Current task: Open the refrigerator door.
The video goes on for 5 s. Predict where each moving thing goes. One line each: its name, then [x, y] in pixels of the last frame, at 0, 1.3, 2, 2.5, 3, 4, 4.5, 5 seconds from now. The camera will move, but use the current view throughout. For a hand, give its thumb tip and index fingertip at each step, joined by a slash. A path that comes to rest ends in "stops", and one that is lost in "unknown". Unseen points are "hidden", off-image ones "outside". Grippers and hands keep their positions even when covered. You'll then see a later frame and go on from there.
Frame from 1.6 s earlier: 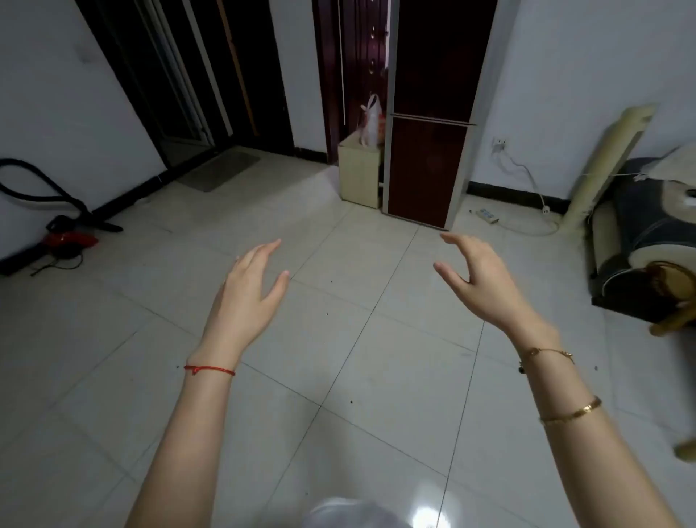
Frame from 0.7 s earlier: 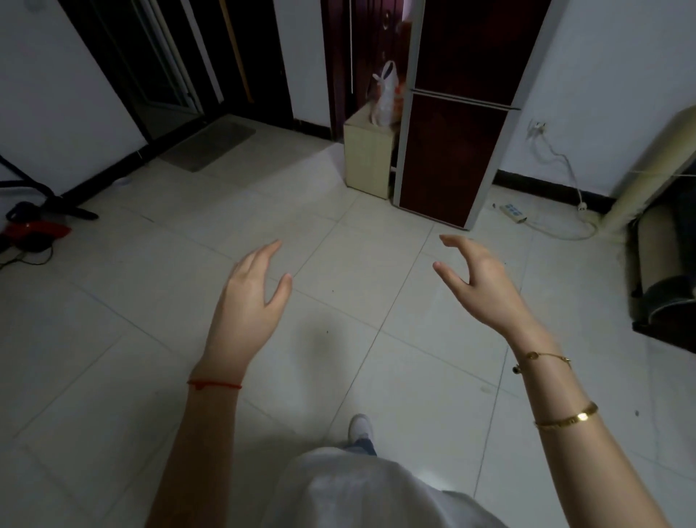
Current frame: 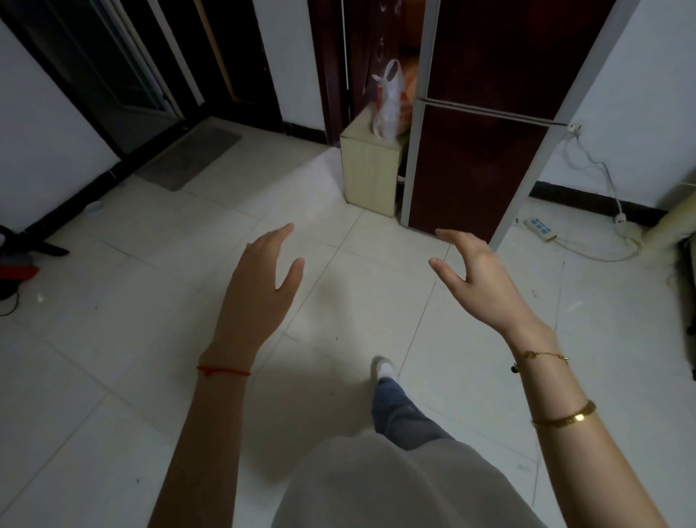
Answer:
dark red upper refrigerator door: [511, 57] [511, 57] [511, 57] [511, 57] outside outside outside outside
left hand: [300, 258]/[291, 226] [341, 28]/[343, 12] [383, 2]/outside outside outside [424, 13]/[432, 8] outside [508, 8]/outside
right hand: [432, 258]/[437, 230] [401, 45]/[412, 38] [424, 8]/outside outside outside outside outside outside

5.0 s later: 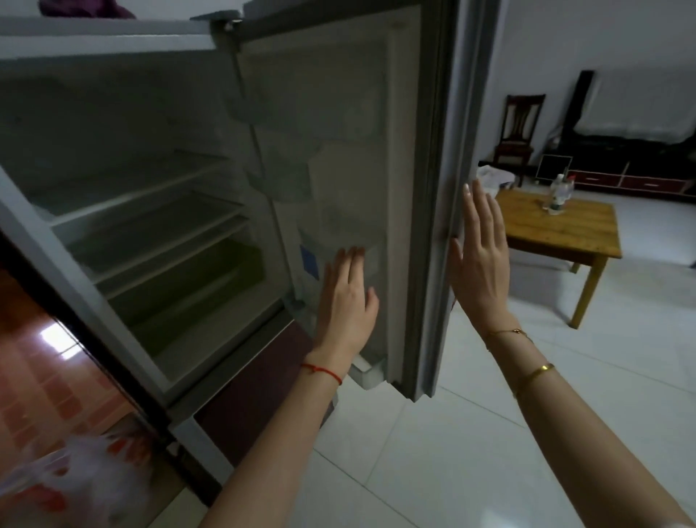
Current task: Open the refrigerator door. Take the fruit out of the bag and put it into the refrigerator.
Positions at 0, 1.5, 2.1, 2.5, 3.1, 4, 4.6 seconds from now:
dark red upper refrigerator door: [353, 196] [375, 135] [370, 130] [391, 135] stops
left hand: [370, 285]/[358, 247] [451, 187]/[451, 163] [446, 183]/[445, 159] [450, 173]/[446, 151] [425, 218]/[410, 199] [251, 446]/[216, 433] outside
right hand: [464, 234]/[474, 189] [470, 145]/[474, 125] [459, 138]/[460, 121] [464, 144]/[467, 125] [466, 186]/[458, 168] [325, 316]/[308, 297] [184, 389]/[168, 371]

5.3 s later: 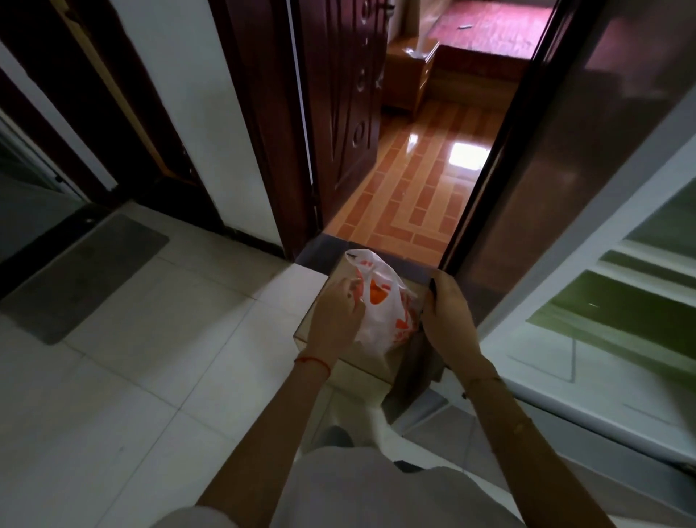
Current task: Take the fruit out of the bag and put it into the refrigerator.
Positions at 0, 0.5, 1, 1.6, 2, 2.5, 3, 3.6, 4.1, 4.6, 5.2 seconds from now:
white plastic bag with red print: [380, 305] [383, 304] [382, 309] [376, 321] [377, 312] [379, 322] [356, 371] [438, 466] [596, 463] [599, 393] [600, 399]
round orange: hidden hidden hidden hidden [375, 265] [370, 294] [321, 362] [393, 513] outside outside outside
small orange: hidden hidden hidden hidden [361, 248] [378, 269] [345, 349] [439, 527] outside outside outside
oval orange: hidden hidden hidden hidden [358, 262] [364, 276] [331, 343] [415, 484] outside outside outside
orange: hidden hidden hidden hidden [354, 276] [349, 294] [307, 343] [376, 471] outside [688, 467] outside
yellow apple: hidden hidden hidden hidden [382, 279] [369, 320] [298, 384] outside outside outside outside
left hand: [359, 297]/[359, 286] [388, 266]/[377, 263] [369, 265]/[366, 269] [339, 277]/[340, 283] [349, 259]/[347, 262] [340, 283]/[341, 279] [312, 307]/[319, 299] [408, 417]/[427, 406] [654, 419]/[673, 386] [691, 350]/[683, 313] outside
right hand: [423, 289]/[423, 273] [411, 261]/[417, 245] [383, 243]/[387, 238] [356, 259]/[357, 260] [385, 251]/[384, 249] [395, 258]/[397, 260] [389, 337]/[390, 330] [546, 510]/[544, 480] outside outside outside

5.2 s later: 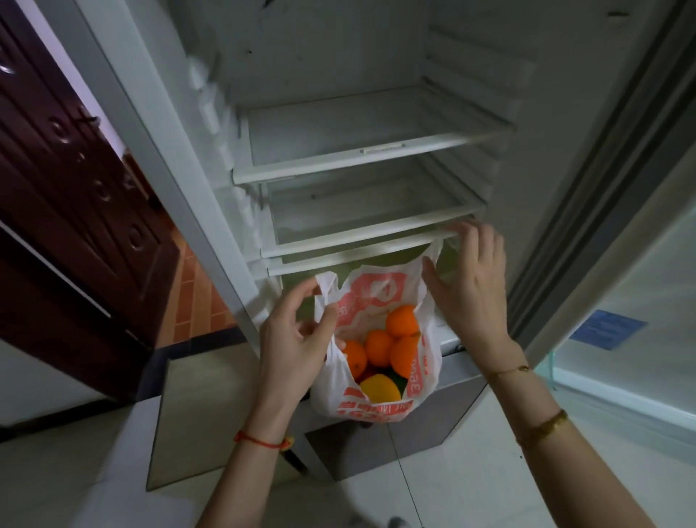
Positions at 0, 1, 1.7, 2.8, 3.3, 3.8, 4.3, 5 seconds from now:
white plastic bag with red print: [377, 343] [408, 347] [398, 340] stops
round orange: [406, 356] [406, 356] [367, 156] [285, 125] stops
small orange: [403, 321] [410, 318] [410, 318] [410, 318] [402, 317] [394, 304] [386, 174] [340, 123]
left hand: [334, 308]/[326, 277] [339, 312]/[324, 282] [326, 286]/[316, 260] [325, 292]/[314, 266] [326, 306]/[314, 277] [322, 297]/[310, 270] [325, 276]/[312, 253] [320, 275]/[309, 251]
right hand: [432, 258]/[450, 233] [396, 371]/[406, 328] [358, 185]/[384, 138] [383, 266]/[394, 278] [399, 325]/[405, 318] [384, 311]/[403, 275] [369, 195]/[392, 148] [330, 135]/[360, 94]

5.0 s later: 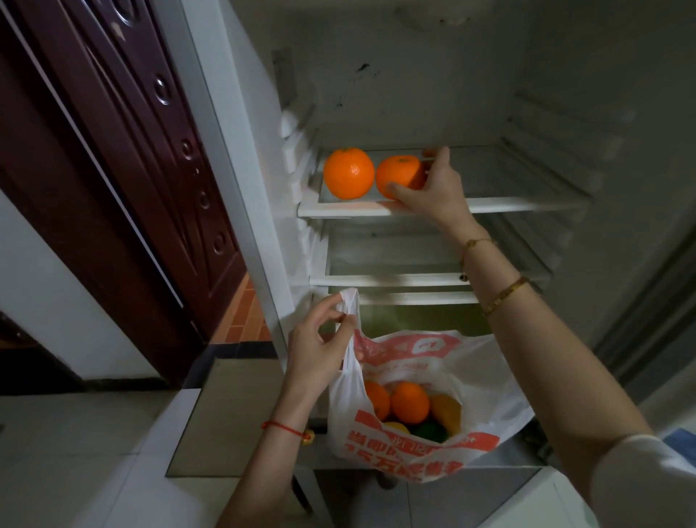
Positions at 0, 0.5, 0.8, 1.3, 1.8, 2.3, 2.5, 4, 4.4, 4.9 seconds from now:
white plastic bag with red print: [422, 403] [419, 412] [423, 413] [415, 415] [416, 421] [413, 412] [414, 409] [403, 414] [407, 419] [419, 420]
oval orange: [410, 403] [410, 403] [410, 403] [407, 405] [419, 350] [479, 180] [462, 169] [455, 171] stops
orange: [376, 400] [376, 400] [376, 400] [376, 400] [376, 400] [376, 400] [376, 400] [366, 403] [389, 380] [475, 274]
left hand: [353, 314]/[347, 290] [352, 332]/[345, 303] [352, 342]/[343, 313] [349, 344]/[343, 317] [359, 330]/[352, 302] [362, 318]/[355, 292] [361, 316]/[353, 290] [337, 357]/[336, 327] [350, 342]/[346, 312] [372, 325]/[367, 295]
right hand: [388, 186]/[425, 153] [423, 292]/[428, 294] [411, 397]/[417, 379] [400, 399]/[403, 386] [416, 371]/[431, 330] [466, 192]/[508, 160] [452, 177]/[485, 147] [360, 404]/[361, 394] [375, 384]/[388, 354] [460, 284]/[487, 248]

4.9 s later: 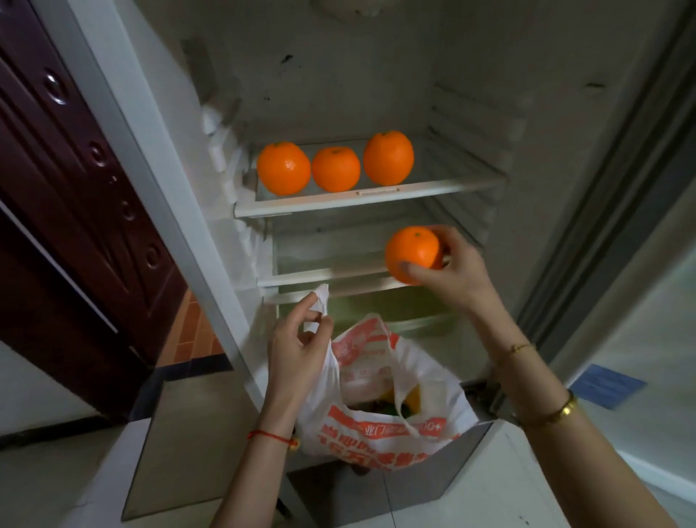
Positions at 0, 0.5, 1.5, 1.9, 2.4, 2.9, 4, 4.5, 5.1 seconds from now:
orange: [414, 255] [443, 146] [426, 149] stops
yellow apple: [356, 427] [356, 427] [356, 427] [356, 427] [353, 435] [356, 352] [472, 153] [459, 154] [456, 156]
left hand: [325, 317]/[316, 289] [322, 306]/[313, 280] [307, 354]/[301, 318] [324, 379]/[318, 340] [308, 373]/[303, 331] [308, 344]/[299, 311] [309, 325]/[299, 295] [307, 327]/[297, 295] [312, 358]/[309, 322]
right hand: [403, 266]/[423, 229] [432, 155]/[463, 127] [356, 383]/[352, 374] [387, 399]/[385, 383] [361, 435]/[343, 420] [370, 325]/[346, 336] [456, 157]/[494, 142] [442, 161]/[465, 153] [361, 385]/[356, 379]

